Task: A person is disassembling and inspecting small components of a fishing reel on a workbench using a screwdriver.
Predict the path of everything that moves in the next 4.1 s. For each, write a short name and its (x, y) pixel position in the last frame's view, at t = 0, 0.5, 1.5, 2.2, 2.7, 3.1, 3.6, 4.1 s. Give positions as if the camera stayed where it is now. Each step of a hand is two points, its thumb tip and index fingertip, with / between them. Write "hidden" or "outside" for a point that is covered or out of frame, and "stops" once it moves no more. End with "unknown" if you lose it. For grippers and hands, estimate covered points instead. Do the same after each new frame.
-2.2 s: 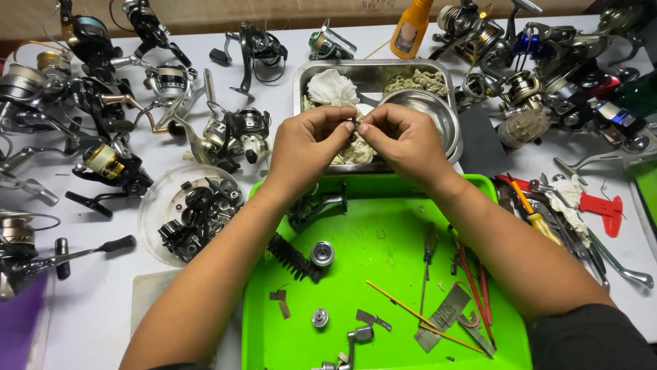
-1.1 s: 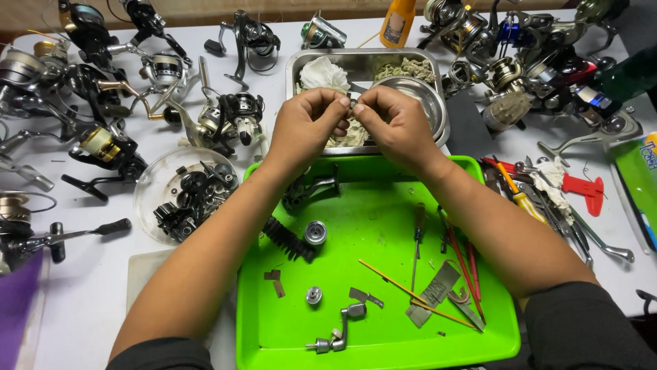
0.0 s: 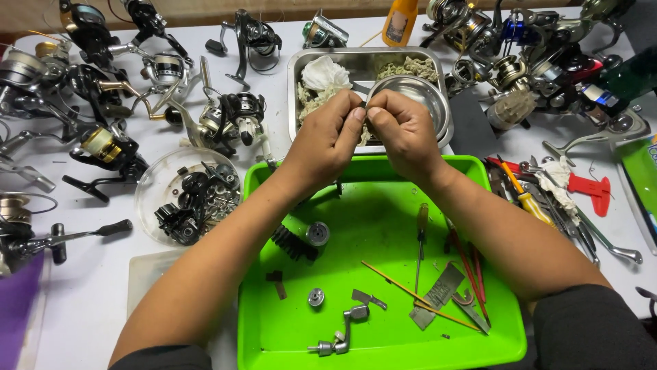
left hand: (354, 108)/(362, 120) (358, 109)/(364, 125) (358, 109)/(364, 119) (356, 107)/(361, 121) (357, 106)/(361, 119) (352, 97)/(358, 102) (360, 107)/(364, 108) (359, 108)/(362, 112)

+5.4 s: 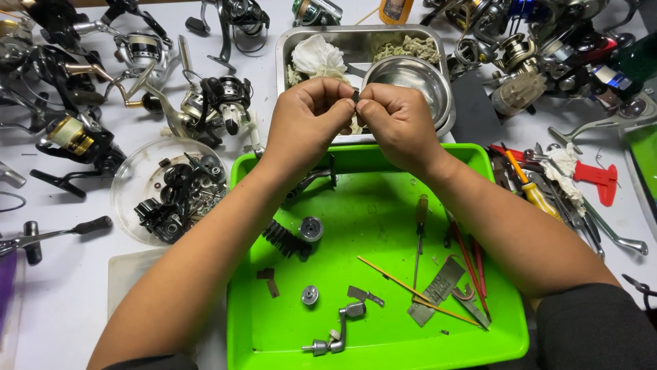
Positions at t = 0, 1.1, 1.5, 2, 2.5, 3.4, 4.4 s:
left hand: (353, 103)/(355, 97) (346, 108)/(352, 103) (350, 109)/(356, 106) (352, 110)/(356, 108) stops
right hand: (360, 102)/(358, 122) (352, 108)/(353, 130) (352, 112)/(354, 133) (354, 113)/(356, 134) stops

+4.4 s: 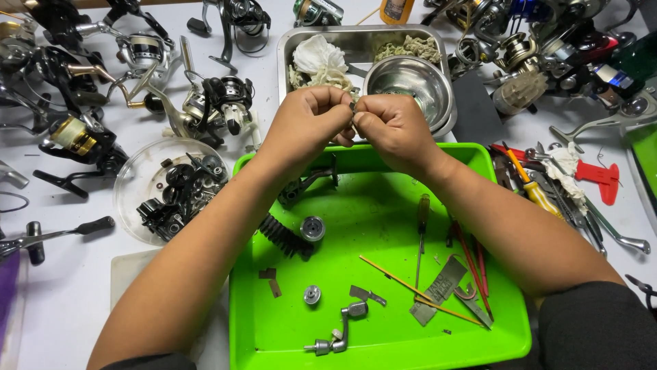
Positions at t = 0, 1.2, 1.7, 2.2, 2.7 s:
small metal ball bearing: (352, 106) (354, 105) (360, 92) (357, 86) (356, 85)
left hand: (356, 110)/(358, 112) (355, 111)/(357, 114) (353, 99)/(359, 104) (352, 94)/(350, 99) (350, 95)/(345, 106)
right hand: (355, 114)/(362, 135) (358, 114)/(362, 133) (362, 104)/(367, 125) (360, 99)/(361, 113) (361, 101)/(356, 115)

